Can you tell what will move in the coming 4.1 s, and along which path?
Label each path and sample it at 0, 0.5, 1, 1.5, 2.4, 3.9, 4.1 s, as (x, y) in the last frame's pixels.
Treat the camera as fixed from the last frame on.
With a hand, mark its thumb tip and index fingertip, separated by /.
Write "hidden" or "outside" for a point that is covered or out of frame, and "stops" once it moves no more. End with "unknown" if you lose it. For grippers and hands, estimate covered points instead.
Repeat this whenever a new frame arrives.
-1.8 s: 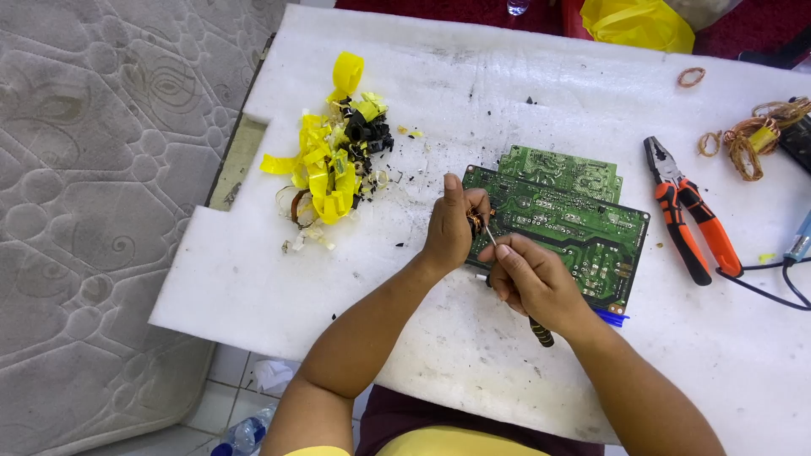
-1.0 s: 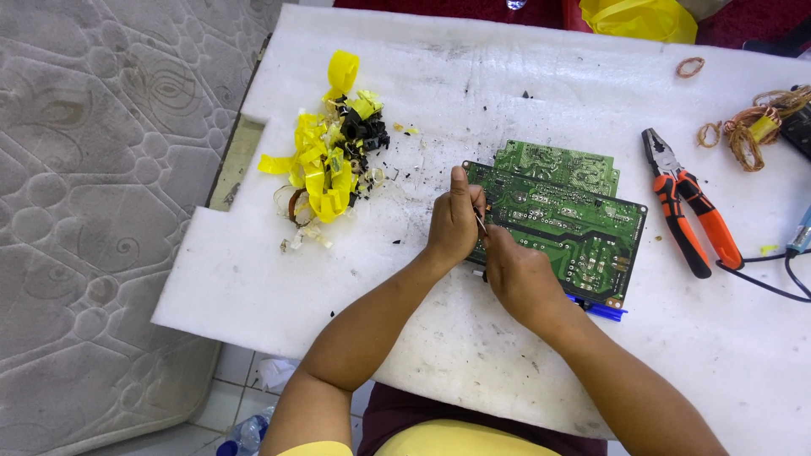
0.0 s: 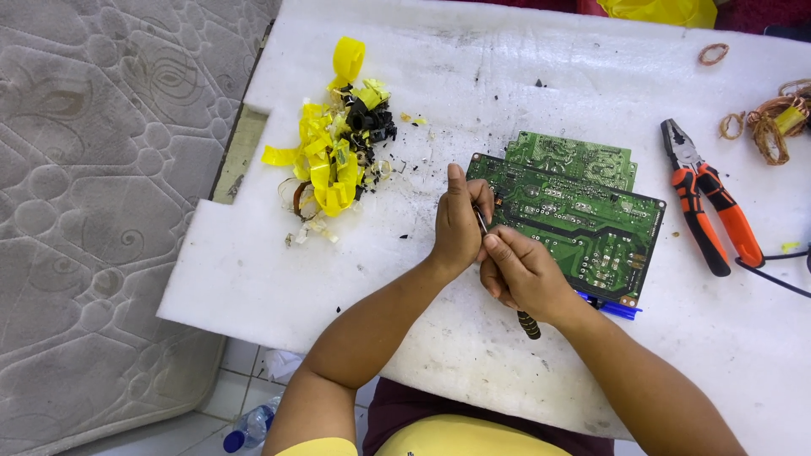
small screwdriver with black and yellow handle: (508, 279) (517, 266) (527, 273) (516, 279) (519, 271) hidden hidden
left hand: (451, 168)/(489, 220) (470, 162)/(496, 219) (457, 151)/(487, 215) (457, 158)/(489, 214) (466, 159)/(489, 220) (466, 181)/(488, 228) (461, 182)/(489, 228)
right hand: (491, 239)/(478, 262) (496, 240)/(488, 236) (516, 242)/(498, 211) (502, 247)/(492, 221) (500, 251)/(483, 232) (495, 250)/(492, 219) (496, 248)/(489, 219)

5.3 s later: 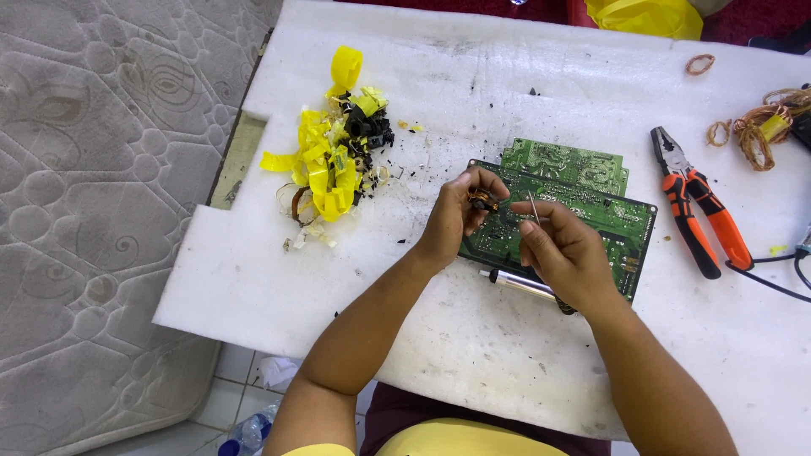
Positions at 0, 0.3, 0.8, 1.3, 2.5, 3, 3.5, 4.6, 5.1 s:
small screwdriver with black and yellow handle: (549, 258) (556, 257) (573, 248) (568, 249) (569, 256) (564, 253) (574, 247) (569, 248) (558, 256)
small copper coil on a black core: (482, 201) (508, 213) (526, 210) (530, 205) (528, 209) (531, 209) (542, 209) (537, 207) (522, 194)
left hand: (465, 173)/(503, 192) (498, 200)/(532, 187) (508, 213)/(535, 187) (519, 217)/(532, 182) (518, 221)/(530, 189) (526, 218)/(534, 195) (523, 213)/(528, 206) (531, 219)/(538, 195) (511, 203)/(519, 182)
right hand: (528, 225)/(515, 208) (520, 230)/(522, 214) (548, 210)/(543, 203) (549, 213)/(535, 196) (552, 207)/(540, 218) (535, 220)/(526, 199) (540, 222)/(536, 197) (541, 220)/(529, 196) (539, 234)/(531, 205)

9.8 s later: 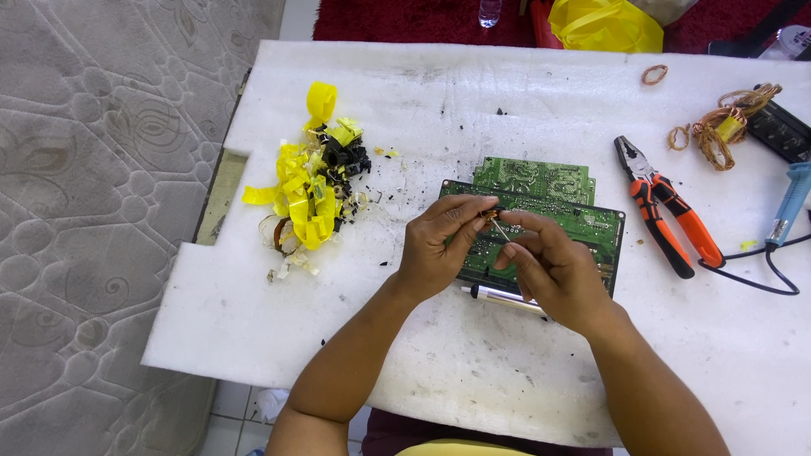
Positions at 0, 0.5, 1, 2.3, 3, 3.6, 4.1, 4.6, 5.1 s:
small screwdriver with black and yellow handle: (531, 269) (535, 275) (544, 277) (542, 273) (544, 272) (543, 270) (543, 272) (554, 264) (553, 262)
small copper coil on a black core: (490, 215) (492, 212) (488, 212) (503, 227) (510, 224) (509, 226) (505, 236) (513, 225) (509, 228)
left hand: (479, 219)/(491, 197) (478, 219)/(490, 201) (473, 215)/(487, 193) (488, 224)/(496, 223) (488, 225)/(486, 213) (493, 231)/(494, 220) (486, 228)/(491, 226) (496, 238)/(497, 214) (489, 230)/(495, 220)
right hand: (514, 253)/(504, 215) (516, 252)/(508, 212) (529, 240)/(515, 204) (515, 238)/(507, 209) (529, 216)/(511, 226) (527, 219)/(513, 226) (519, 234)/(501, 225) (522, 232)/(510, 209) (514, 239)/(506, 216)

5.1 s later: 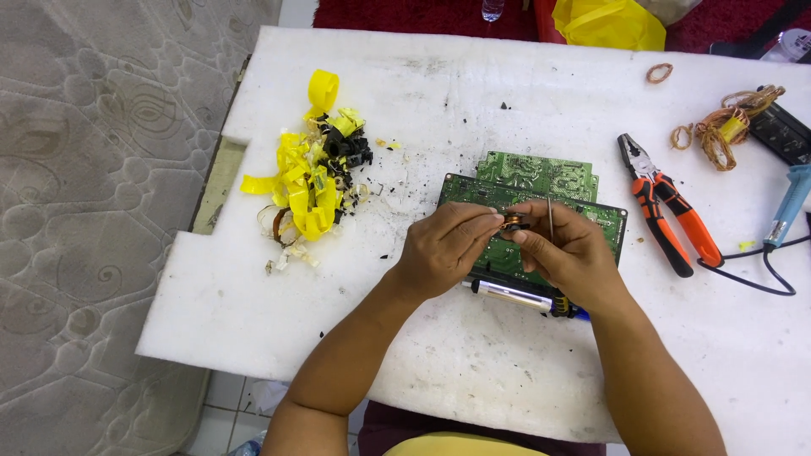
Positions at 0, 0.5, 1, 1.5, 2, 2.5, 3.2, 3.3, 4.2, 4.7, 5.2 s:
small screwdriver with black and yellow handle: (556, 258) (556, 262) (557, 260) (557, 260) (551, 264) (548, 271) (532, 267) (533, 267) (535, 281) (535, 274) (545, 276)
small copper coil on a black core: (513, 223) (515, 228) (514, 220) (515, 224) (511, 222) (500, 210) (489, 212) stops
left hand: (493, 225)/(501, 215) (495, 231)/(497, 220) (497, 237)/(505, 227) (491, 227)/(495, 220) (494, 224)/(502, 205) (486, 219)/(493, 200) (486, 217)/(490, 199) (487, 217)/(491, 199) (494, 226)/(497, 199) stops
right hand: (518, 234)/(511, 211) (523, 238)/(521, 215) (524, 232)/(524, 208) (523, 237)/(525, 213) (515, 233)/(507, 217) (541, 237)/(517, 202) (515, 247)/(506, 206) (516, 246)/(506, 206) (515, 248)/(500, 215) (521, 240)/(509, 209) (534, 243)/(515, 206)

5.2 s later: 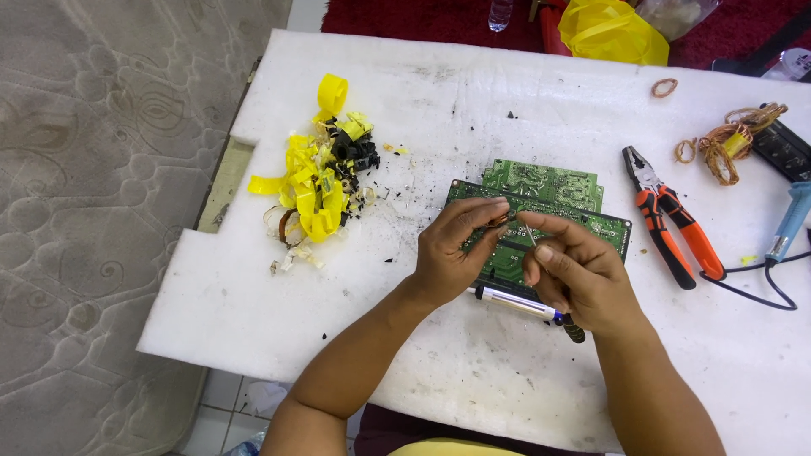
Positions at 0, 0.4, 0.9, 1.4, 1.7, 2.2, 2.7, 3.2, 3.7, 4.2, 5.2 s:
small screwdriver with black and yellow handle: (551, 284) (541, 278) (541, 275) (562, 268) (557, 269) (556, 269) (557, 273) (559, 270) (558, 270) (558, 271) (545, 282)
small copper coil on a black core: (498, 220) (502, 225) (503, 230) (519, 229) (519, 235) (520, 238) (524, 228) (521, 226) (515, 230) (516, 233) (508, 227)
left hand: (502, 226)/(507, 203) (504, 236)/(508, 208) (508, 239)/(511, 203) (511, 243)/(506, 223) (504, 233)/(504, 228) (504, 245)/(508, 244) (508, 247)/(509, 243) (505, 239)/(502, 236) (502, 240)/(502, 240) (508, 243)/(517, 217) (496, 231)/(513, 213)
right hand: (541, 251)/(523, 213) (527, 250)/(521, 211) (525, 259)/(521, 217) (528, 247)/(532, 221) (523, 250)/(529, 226) (522, 249)/(529, 228) (531, 241)/(539, 223) (533, 243)/(537, 226) (524, 242)/(530, 223) (524, 247)/(531, 223) (532, 265)/(523, 228)

